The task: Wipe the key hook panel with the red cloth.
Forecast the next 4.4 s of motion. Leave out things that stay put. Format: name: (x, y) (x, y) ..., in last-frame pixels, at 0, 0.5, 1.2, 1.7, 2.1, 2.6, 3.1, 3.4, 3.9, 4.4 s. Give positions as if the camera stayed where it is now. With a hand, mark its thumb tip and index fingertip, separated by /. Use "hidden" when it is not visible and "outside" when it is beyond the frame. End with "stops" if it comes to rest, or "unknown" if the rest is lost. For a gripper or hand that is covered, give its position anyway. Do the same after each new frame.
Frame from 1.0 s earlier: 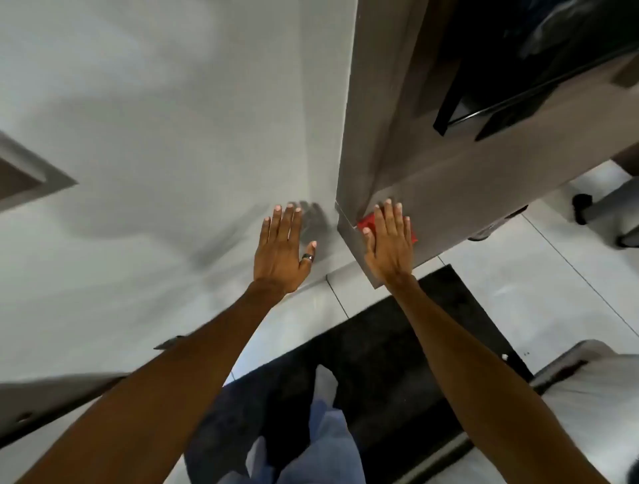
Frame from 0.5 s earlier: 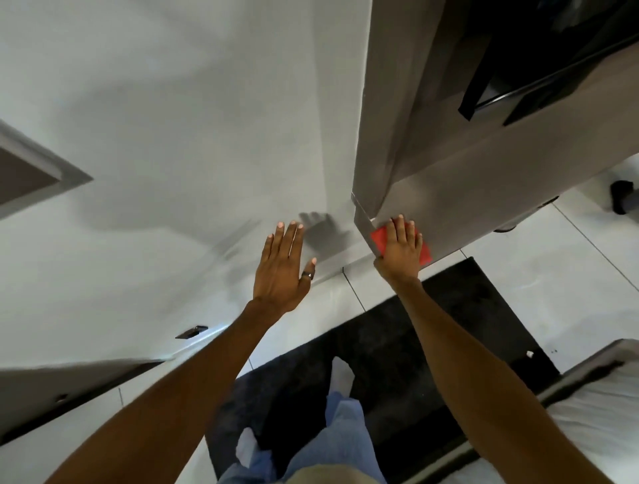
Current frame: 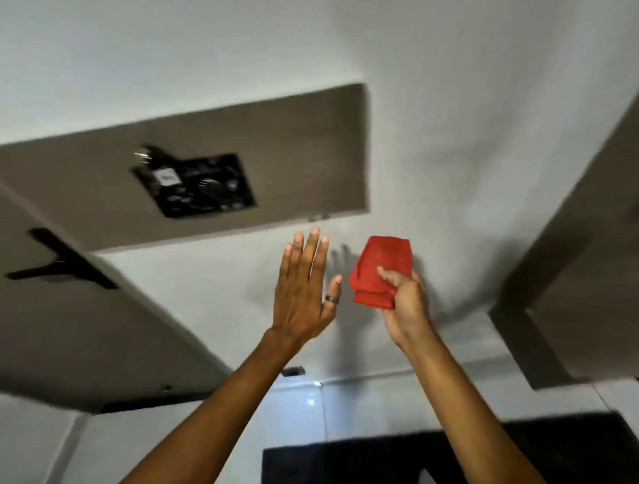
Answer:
red cloth: (381, 270) (212, 180) (209, 169) (207, 173) (220, 164) (215, 172) (221, 191) (214, 164) (210, 159) (210, 174)
left hand: (336, 273)/(320, 234) (133, 213)/(90, 174) (120, 179)/(80, 141) stops
right hand: (374, 272)/(382, 249) (174, 201)/(200, 152) (187, 176)/(192, 144) (190, 175)/(200, 141) (201, 165)/(205, 133) (188, 181)/(189, 154) (202, 203)/(211, 172) (187, 175)/(185, 145) (186, 171)/(184, 136) (187, 189)/(191, 154)

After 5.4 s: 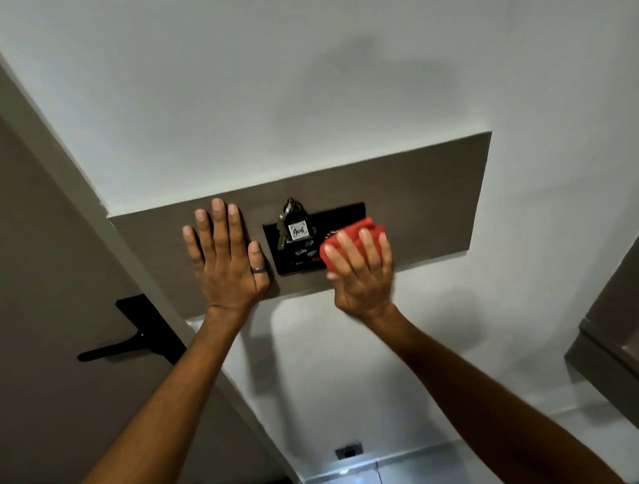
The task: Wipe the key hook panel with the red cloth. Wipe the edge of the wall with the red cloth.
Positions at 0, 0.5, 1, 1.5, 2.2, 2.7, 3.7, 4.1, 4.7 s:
red cloth: (352, 245) (359, 242) (310, 245) (314, 248) (348, 233) (347, 228) (351, 205) (397, 245) (561, 376)
left hand: (246, 240)/(220, 207) (247, 240)/(222, 205) (246, 239)/(221, 205) (245, 240)/(222, 206) (246, 241)/(221, 207) (245, 241)/(221, 208) (246, 238)/(223, 202) (251, 247)/(228, 210) (514, 352)/(507, 316)
right hand: (333, 263)/(329, 237) (342, 250)/(339, 230) (279, 255)/(284, 225) (286, 255)/(293, 225) (326, 241)/(333, 211) (323, 239)/(320, 211) (323, 217)/(318, 190) (392, 252)/(370, 232) (615, 371)/(555, 354)

